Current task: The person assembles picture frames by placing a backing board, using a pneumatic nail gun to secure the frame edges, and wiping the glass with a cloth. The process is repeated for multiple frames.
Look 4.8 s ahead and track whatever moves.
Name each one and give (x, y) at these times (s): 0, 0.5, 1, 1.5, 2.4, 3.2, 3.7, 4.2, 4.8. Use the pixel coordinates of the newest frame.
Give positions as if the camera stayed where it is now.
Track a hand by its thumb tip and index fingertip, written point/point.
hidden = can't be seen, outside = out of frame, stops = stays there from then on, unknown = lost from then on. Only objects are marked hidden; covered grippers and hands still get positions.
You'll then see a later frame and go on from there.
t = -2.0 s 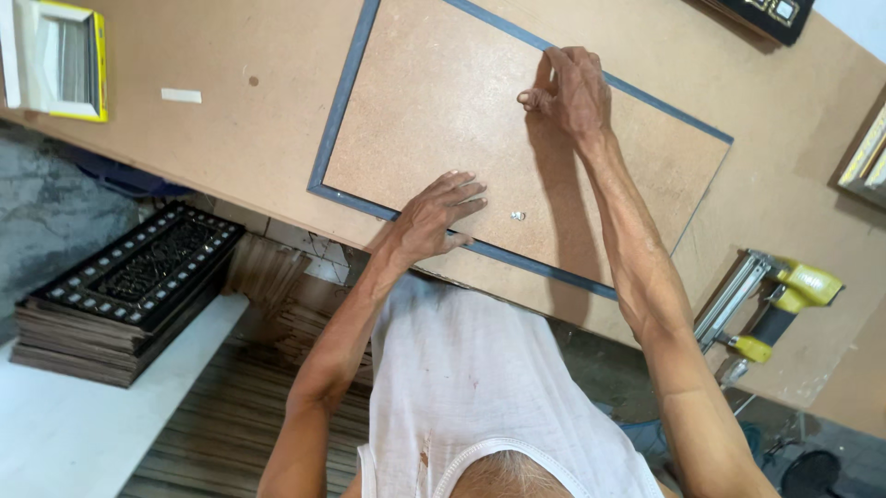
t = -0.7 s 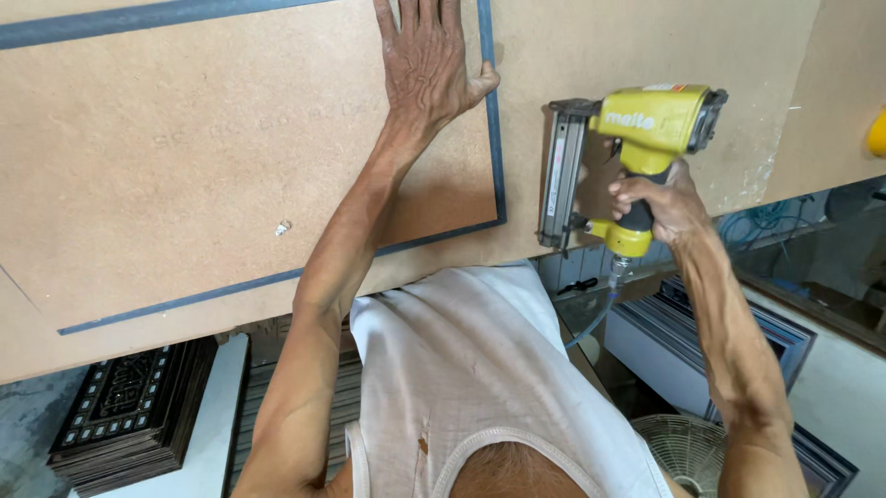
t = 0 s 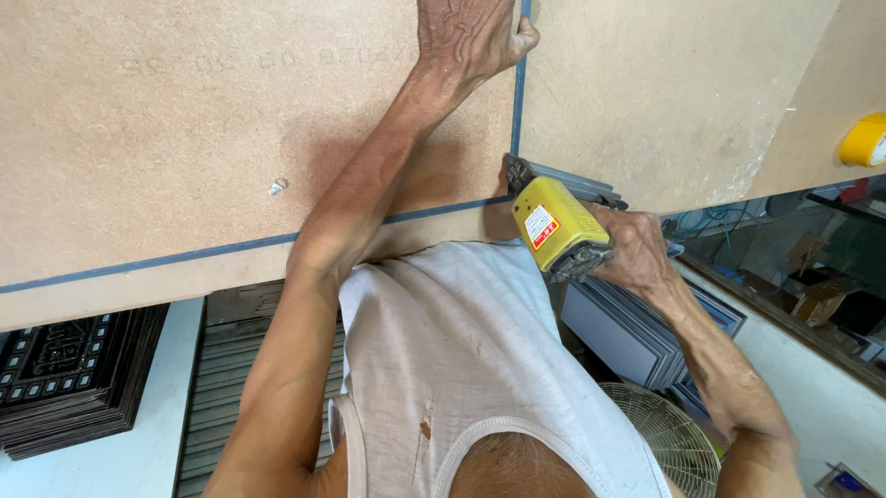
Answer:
picture frame with backing board: (221, 90) (229, 95) (225, 89) (232, 94) (222, 90) (215, 100) (178, 90) (166, 88) (153, 108)
yellow pneumatic nail gun: (561, 224) (563, 229) (591, 116) (593, 113) (623, 100) (599, 5) (481, 12) outside outside
left hand: (521, 13)/outside (527, 26)/(514, 16) outside outside outside outside outside outside outside
right hand: (570, 250)/(575, 202) (573, 251)/(584, 212) (595, 159)/(618, 123) (606, 151)/(616, 101) (597, 147)/(596, 106) (590, 53)/(586, 15) (487, 85)/(480, 34) (413, 78)/(409, 28) (192, 61)/(179, 2)

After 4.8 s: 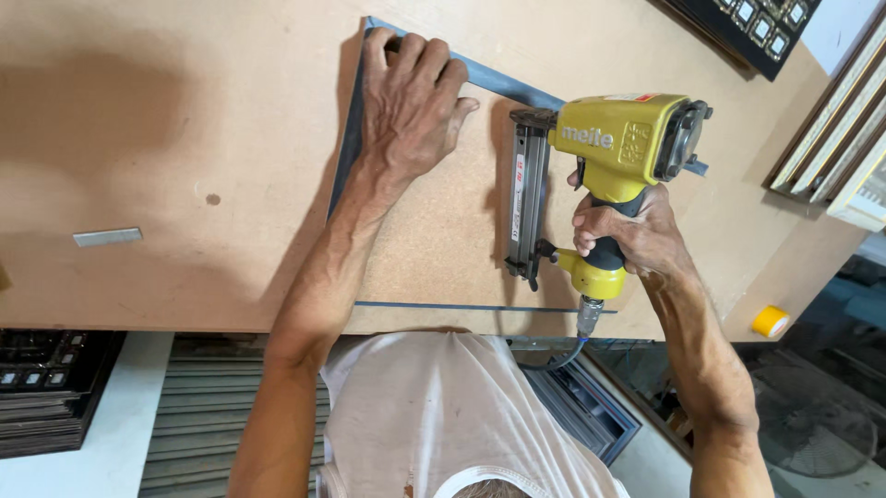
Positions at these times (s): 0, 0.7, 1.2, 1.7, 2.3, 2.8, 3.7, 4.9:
picture frame with backing board: (471, 208) (464, 213) (459, 199) (460, 196) (453, 191) (448, 187) (488, 206) (477, 213)
yellow pneumatic nail gun: (609, 180) (589, 164) (501, 146) (486, 145) (473, 236) (460, 239) (503, 317) (568, 354)
left hand: (476, 101)/(456, 71) (478, 98)/(465, 60) (407, 171)/(388, 141) (411, 162)/(396, 134) (382, 242)/(366, 224) (384, 230)/(373, 221) (371, 252)/(398, 245) (487, 293)/(500, 275)
right hand: (584, 223)/(580, 187) (570, 213)/(566, 173) (515, 212)/(500, 163) (510, 206)/(494, 158) (496, 285)/(481, 237) (487, 281)/(474, 244) (498, 355)/(499, 348) (549, 387)/(548, 357)

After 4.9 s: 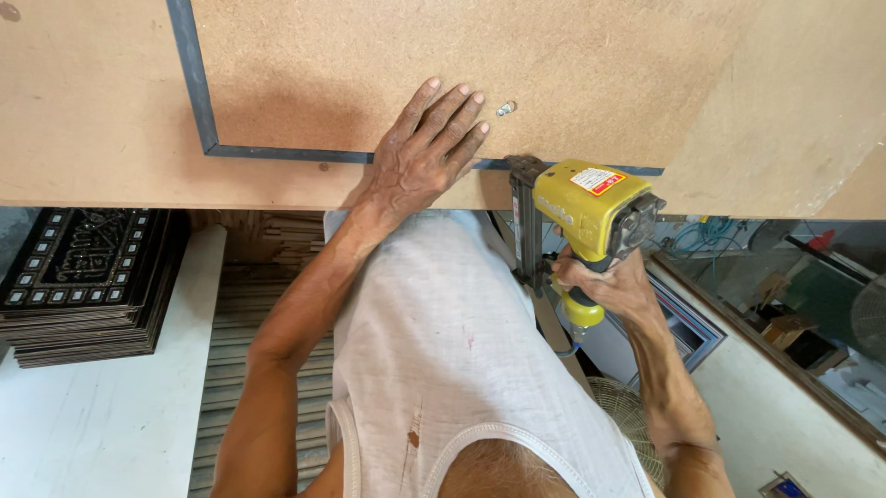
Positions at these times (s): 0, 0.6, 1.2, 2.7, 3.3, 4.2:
picture frame with backing board: (443, 41) (430, 53) (433, 48) outside outside outside
yellow pneumatic nail gun: (584, 224) (677, 238) (704, 226) hidden (778, 124) (778, 124)
left hand: (475, 157)/(487, 128) (574, 145)/(603, 118) (568, 171)/(610, 124) (502, 19)/outside outside (228, 107)/(226, 70)
right hand: (563, 269)/(563, 233) (645, 273)/(651, 237) (675, 262)/(678, 231) (713, 211)/(719, 193) outside outside

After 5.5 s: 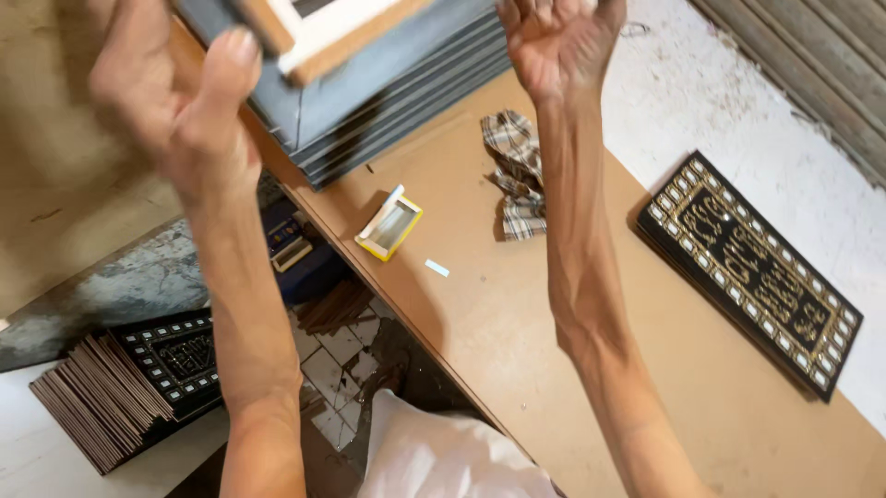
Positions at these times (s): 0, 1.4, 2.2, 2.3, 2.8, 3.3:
picture frame with glass pane: (353, 21) (646, 418) (597, 399) (598, 401) (628, 415) (608, 407)
plaid cloth: (515, 173) (571, 231) (691, 490) (702, 488) (586, 359) (655, 447)
left hand: (249, 57)/(214, 12) (557, 265)/(564, 257) (549, 295)/(554, 263) (550, 298)/(553, 265) (549, 301)/(548, 277) (557, 295)/(553, 271)

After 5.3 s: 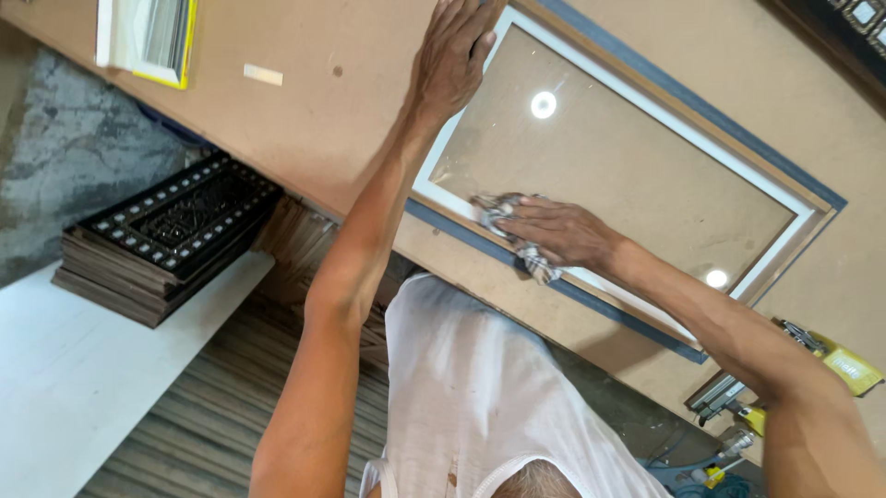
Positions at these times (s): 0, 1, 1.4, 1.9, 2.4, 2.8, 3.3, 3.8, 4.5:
picture frame with glass pane: (609, 173) (614, 191) (597, 193) (574, 180) (593, 188) (592, 181) (585, 178) (600, 185) (585, 185)
plaid cloth: (515, 235) (493, 141) (446, 155) (650, 292) (598, 180) (419, 143) (641, 261) (503, 143) outside
left hand: (494, 24)/outside (479, 41)/(485, 9) (473, 33)/outside (463, 40)/outside (470, 32)/outside (483, 10)/outside (482, 12)/outside (522, 194)/(540, 122) (426, 83)/(406, 30)
right hand: (518, 240)/(493, 217) (485, 129)/(519, 64) (450, 191)/(485, 138) (611, 293)/(667, 300) (590, 184)/(622, 133) (447, 164)/(477, 108) (617, 250)/(670, 240) (559, 154)/(540, 119) (538, 231)/(579, 178)

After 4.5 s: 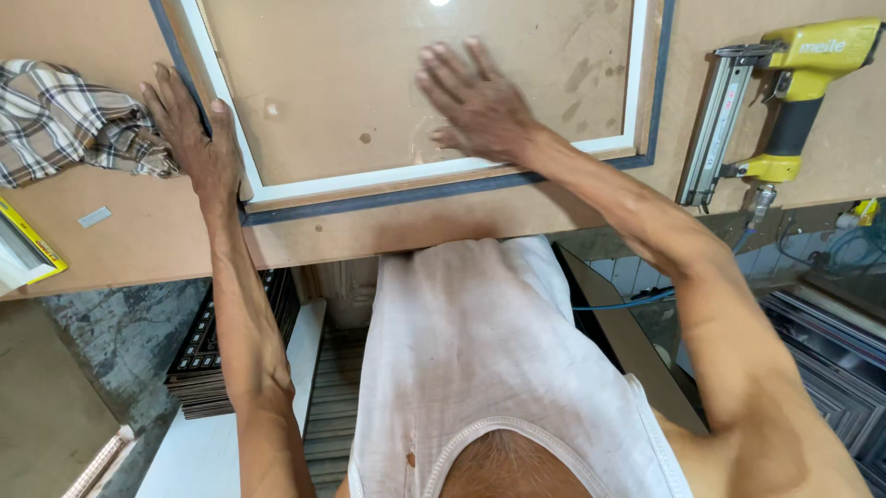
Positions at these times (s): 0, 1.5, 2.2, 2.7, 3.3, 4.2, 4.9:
picture frame with glass pane: (429, 69) (415, 68) (415, 68) (415, 68) (415, 68) (420, 68) (426, 90)
black calligraphy panel with brown back: hidden outside outside outside (388, 81) (413, 81) (456, 108)
left hand: (222, 101)/(174, 70) outside outside outside (258, 150)/(230, 129) (252, 145)/(224, 125) (300, 211)/(225, 166)
right hand: (429, 143)/(415, 69) outside outside outside (658, 78)/(681, 27) (645, 75)/(670, 28) (622, 159)/(652, 113)

